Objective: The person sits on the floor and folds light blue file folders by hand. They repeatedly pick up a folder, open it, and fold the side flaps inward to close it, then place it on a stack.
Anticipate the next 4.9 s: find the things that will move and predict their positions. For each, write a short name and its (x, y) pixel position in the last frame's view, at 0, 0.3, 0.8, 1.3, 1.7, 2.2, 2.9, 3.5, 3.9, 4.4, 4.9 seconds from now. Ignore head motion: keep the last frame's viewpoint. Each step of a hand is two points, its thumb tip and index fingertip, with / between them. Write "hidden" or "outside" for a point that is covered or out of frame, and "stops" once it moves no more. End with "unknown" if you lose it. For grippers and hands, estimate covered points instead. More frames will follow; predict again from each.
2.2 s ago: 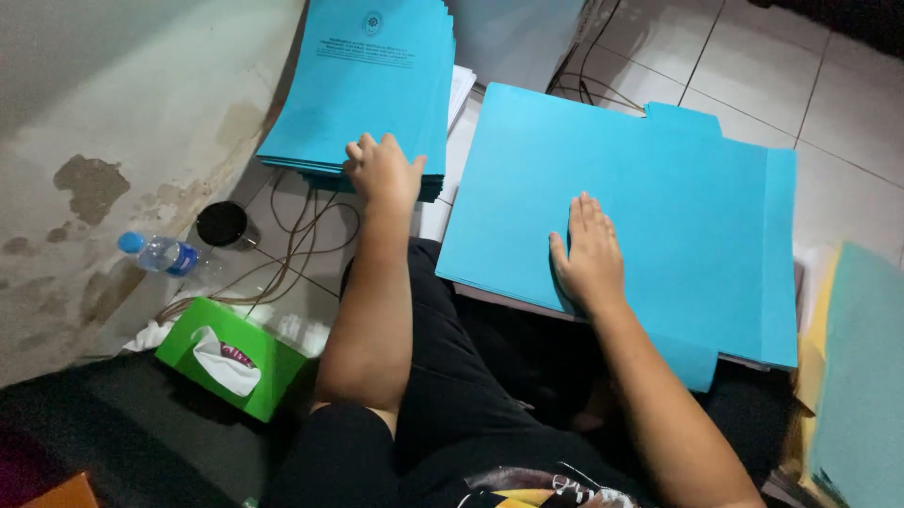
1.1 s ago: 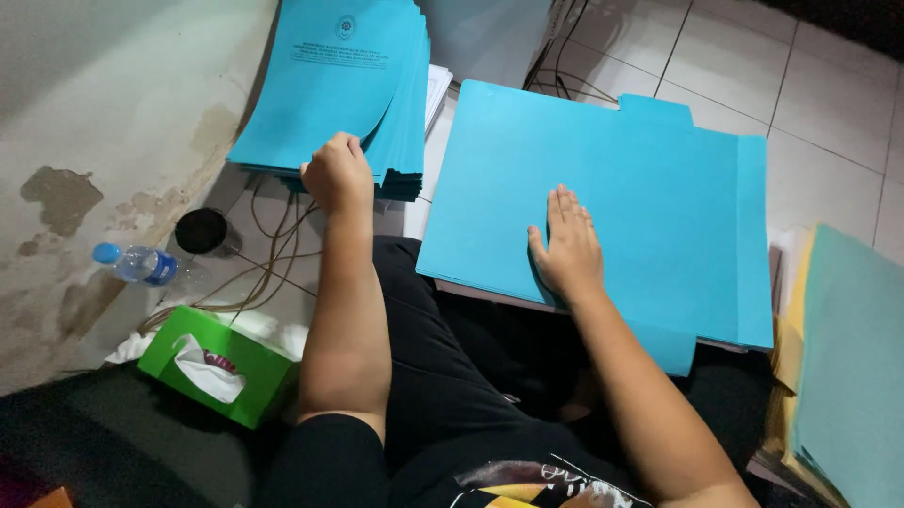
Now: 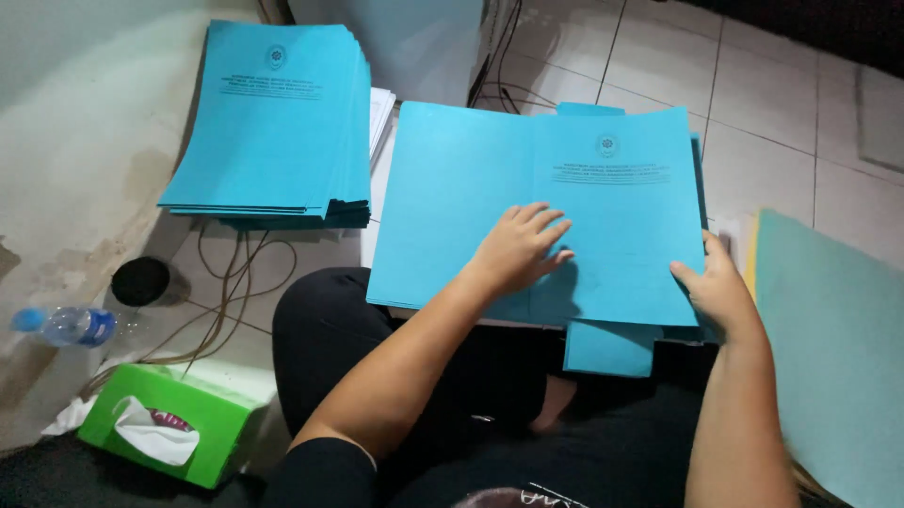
light blue file folder: (616, 219) (625, 224) (617, 225) (611, 226) (612, 226) (610, 227) (617, 205) (547, 219) (550, 220) (551, 224) (536, 223)
left hand: (569, 255)/(568, 224) (535, 238)/(538, 210) (544, 259)/(541, 211) (544, 266)/(540, 215) (543, 265)/(539, 216) (544, 265)/(539, 217) (540, 258)/(542, 221) (339, 150)/(335, 141) (549, 199)/(552, 172) (550, 198)/(547, 174) (551, 206)/(548, 177)
right hand: (674, 260)/(688, 229) (679, 274)/(693, 236) (669, 276)/(699, 241) (672, 274)/(693, 249) (690, 269)/(697, 250) (681, 273)/(698, 246) (591, 251)/(579, 229) (519, 276)/(532, 234) (526, 274)/(537, 239) (612, 270)/(651, 242) (641, 197)/(661, 171)

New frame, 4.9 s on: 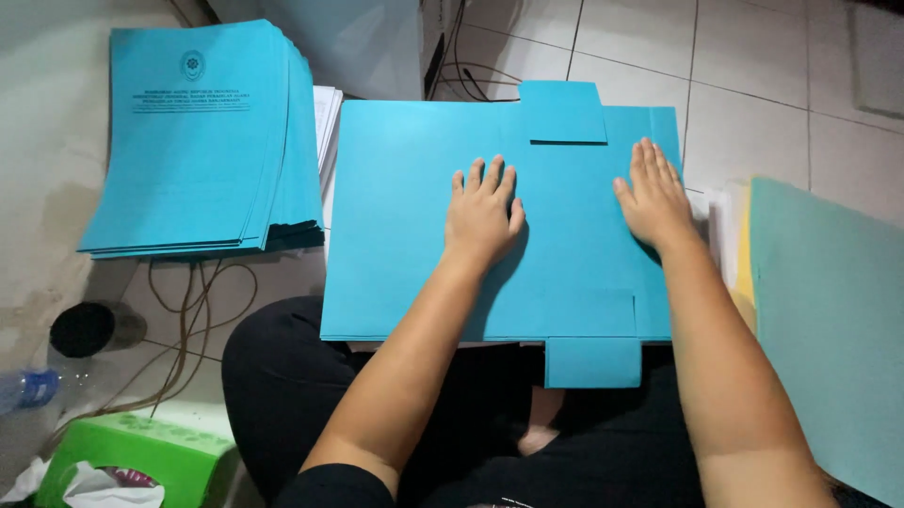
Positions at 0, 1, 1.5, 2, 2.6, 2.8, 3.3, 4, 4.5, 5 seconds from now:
left hand: (517, 202)/(511, 170) (514, 198)/(510, 170) (514, 200)/(512, 172) (514, 200)/(510, 171) (507, 197)/(504, 168) (508, 198)/(504, 168) (516, 197)/(510, 168) (542, 289)/(528, 245) (532, 123)/(505, 93) (527, 250)/(501, 205)
right hand: (616, 181)/(636, 149) (619, 342)/(642, 256) (567, 354)/(578, 258) (513, 172)/(542, 146) (516, 106)/(529, 112) (529, 109)/(542, 111) (622, 198)/(646, 167) (612, 245)/(652, 211) stops

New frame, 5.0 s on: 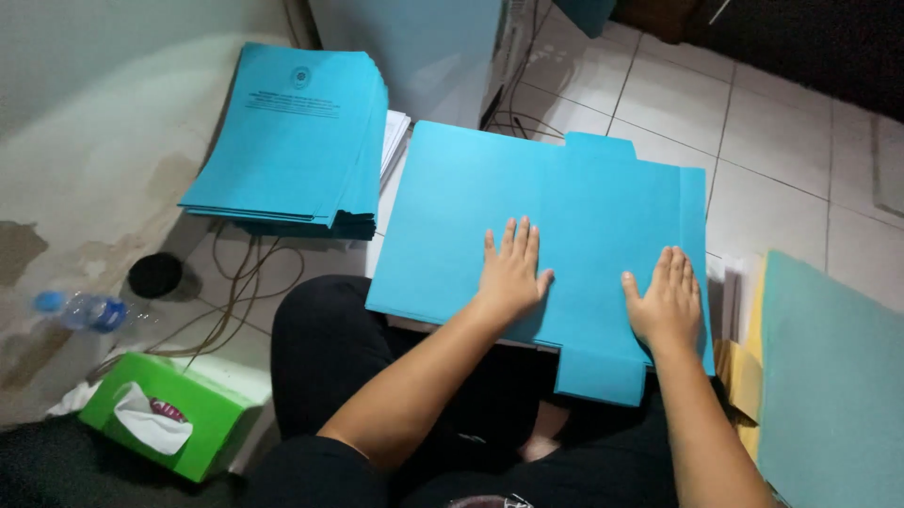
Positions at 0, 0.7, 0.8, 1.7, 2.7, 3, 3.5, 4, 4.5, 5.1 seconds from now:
light blue file folder: (282, 133) (282, 133) (282, 133) (282, 134) (302, 182) (302, 168) (512, 234) (623, 251) (615, 256) (611, 256)
left hand: (553, 272)/(534, 230) (340, 197)/(321, 189) (328, 214)/(302, 205) (309, 218)/(309, 204) (334, 266)/(353, 241) (326, 260)/(344, 208) (542, 340)/(575, 321) (542, 280)/(544, 248) (543, 304)/(542, 247) (541, 305)/(541, 249)
right hand: (626, 277)/(667, 253) (506, 269)/(520, 236) (505, 268)/(520, 235) (503, 268)/(519, 233) (505, 269)/(520, 239) (497, 266)/(505, 259) (585, 270)/(576, 247) (668, 295)/(685, 267) (659, 300)/(688, 271) (660, 295)/(696, 277)

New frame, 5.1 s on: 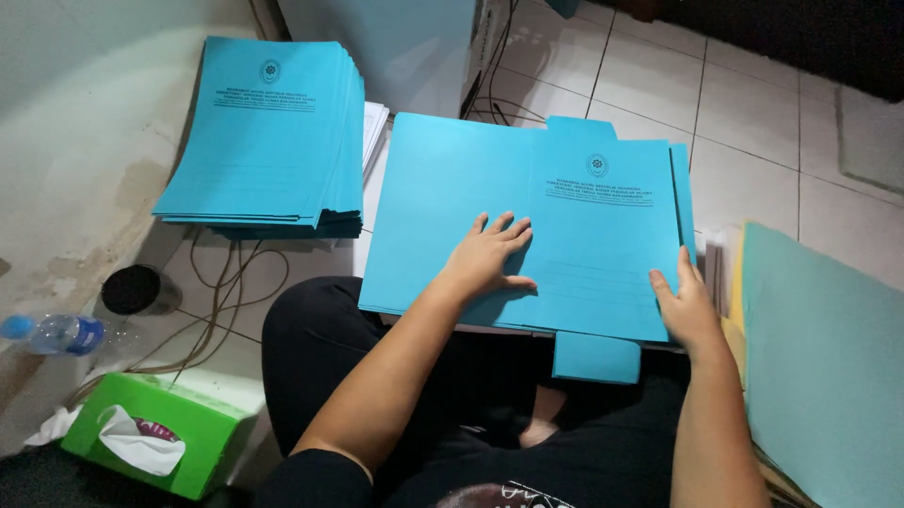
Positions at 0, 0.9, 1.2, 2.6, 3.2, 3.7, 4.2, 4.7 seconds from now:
light blue file folder: (600, 236) (577, 215) (538, 230) (524, 230) (529, 230) (531, 228) (530, 230) (539, 235)
left hand: (534, 289)/(531, 232) (487, 210)/(494, 176) (474, 179)/(495, 132) (545, 209)/(544, 181) (538, 202)/(540, 178) stops
right hand: (650, 271)/(682, 252) (543, 275)/(541, 247) (515, 271)/(517, 238) (627, 203)/(649, 179) (619, 259)/(627, 215) (575, 358)/(562, 286) (555, 324)/(564, 271) (553, 170)/(572, 145)

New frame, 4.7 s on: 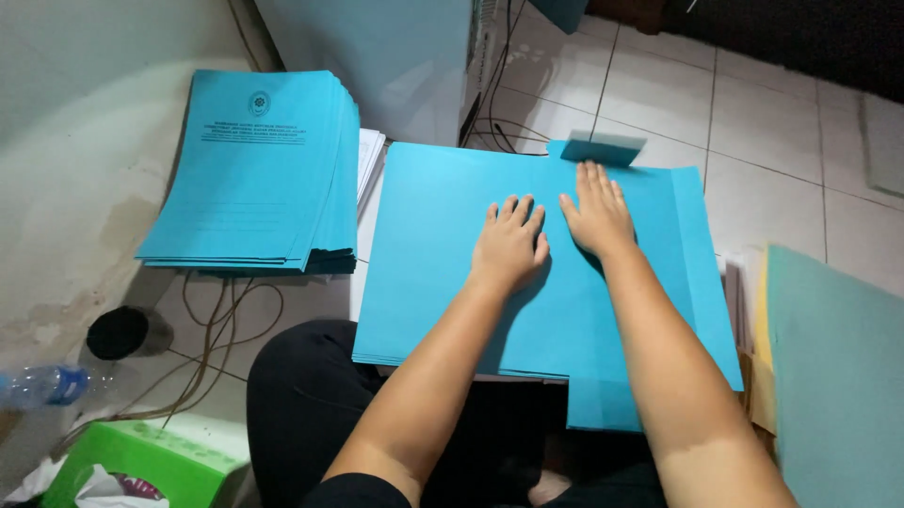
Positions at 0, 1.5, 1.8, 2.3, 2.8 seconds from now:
left hand: (543, 236)/(542, 208) (545, 233)/(540, 205) (467, 266)/(448, 233) (400, 235)/(377, 222) (424, 246)/(370, 230)
right hand: (559, 195)/(579, 168) (641, 264)/(678, 243) (636, 264)/(675, 241) (664, 260)/(698, 248) (606, 263)/(635, 237)

